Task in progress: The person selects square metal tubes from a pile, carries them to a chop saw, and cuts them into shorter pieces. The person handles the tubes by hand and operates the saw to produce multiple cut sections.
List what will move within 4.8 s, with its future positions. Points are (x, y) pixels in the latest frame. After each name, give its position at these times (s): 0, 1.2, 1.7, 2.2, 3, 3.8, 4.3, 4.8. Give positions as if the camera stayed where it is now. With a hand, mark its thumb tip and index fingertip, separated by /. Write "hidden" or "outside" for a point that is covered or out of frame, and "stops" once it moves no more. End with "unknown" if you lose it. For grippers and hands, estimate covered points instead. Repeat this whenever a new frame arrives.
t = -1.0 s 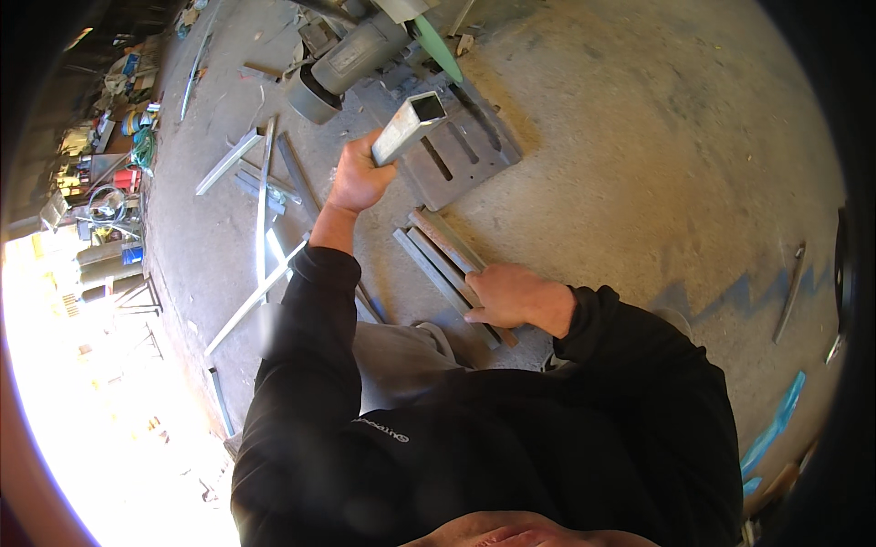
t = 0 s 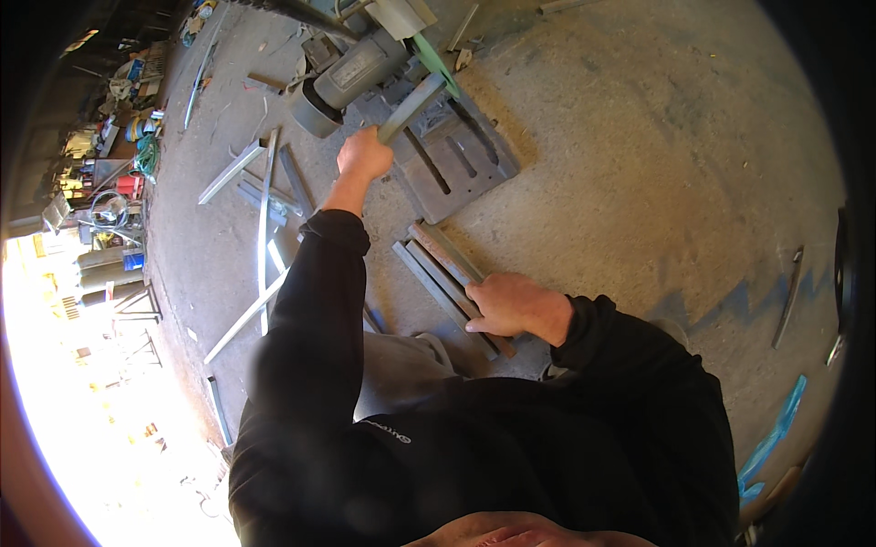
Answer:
silver galvanized square tube: (400, 118) (396, 157) (271, 204) (314, 288) (316, 270) stops
rusty square steel tube: (456, 260) (456, 260) (456, 260) (456, 260) (451, 273) (441, 195) (417, 140) (415, 130)
left hand: (380, 150)/(379, 133) (381, 178)/(386, 161) (300, 231)/(295, 225) (335, 299)/(329, 298) (336, 290)/(328, 281) (462, 205)/(445, 202) (424, 158)/(404, 158) (421, 152)/(398, 152)
right hand: (472, 327)/(483, 302) (470, 330)/(482, 304) (482, 325)/(492, 299) (501, 323)/(512, 303) (486, 303)/(496, 292) (453, 265)/(464, 246) (456, 293)/(465, 255) (475, 303)/(484, 269)

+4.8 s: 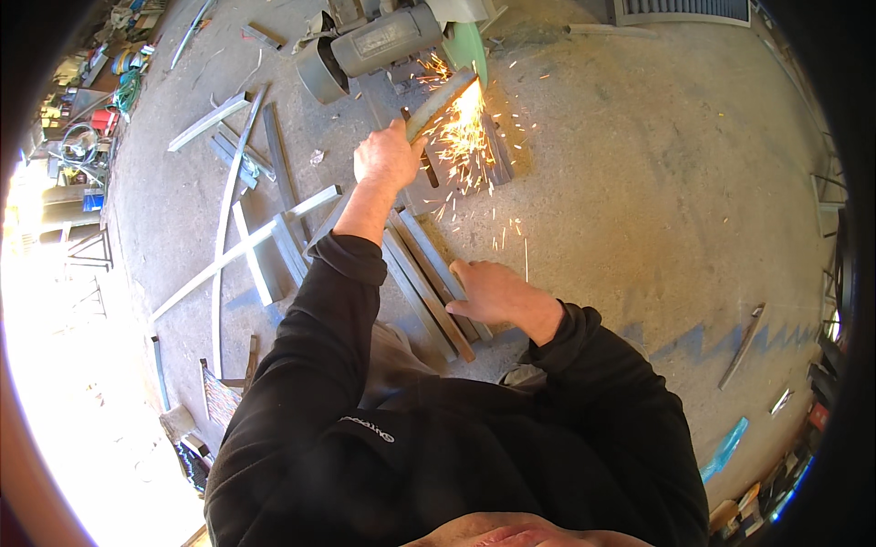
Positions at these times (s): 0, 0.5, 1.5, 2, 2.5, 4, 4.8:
rusty square steel tube: (423, 118) (425, 117) (424, 119) (407, 130) (411, 116) (412, 121) (362, 123)
left hand: (424, 142)/(398, 135) (424, 143)/(399, 135) (424, 142)/(400, 134) (409, 153)/(392, 138) (410, 142)/(389, 127) (406, 146)/(390, 131) (379, 147)/(369, 131)
right hand: (451, 307)/(464, 273) (457, 311)/(465, 274) (458, 312)/(471, 278) (463, 317)/(472, 286) (461, 316)/(470, 289) stops

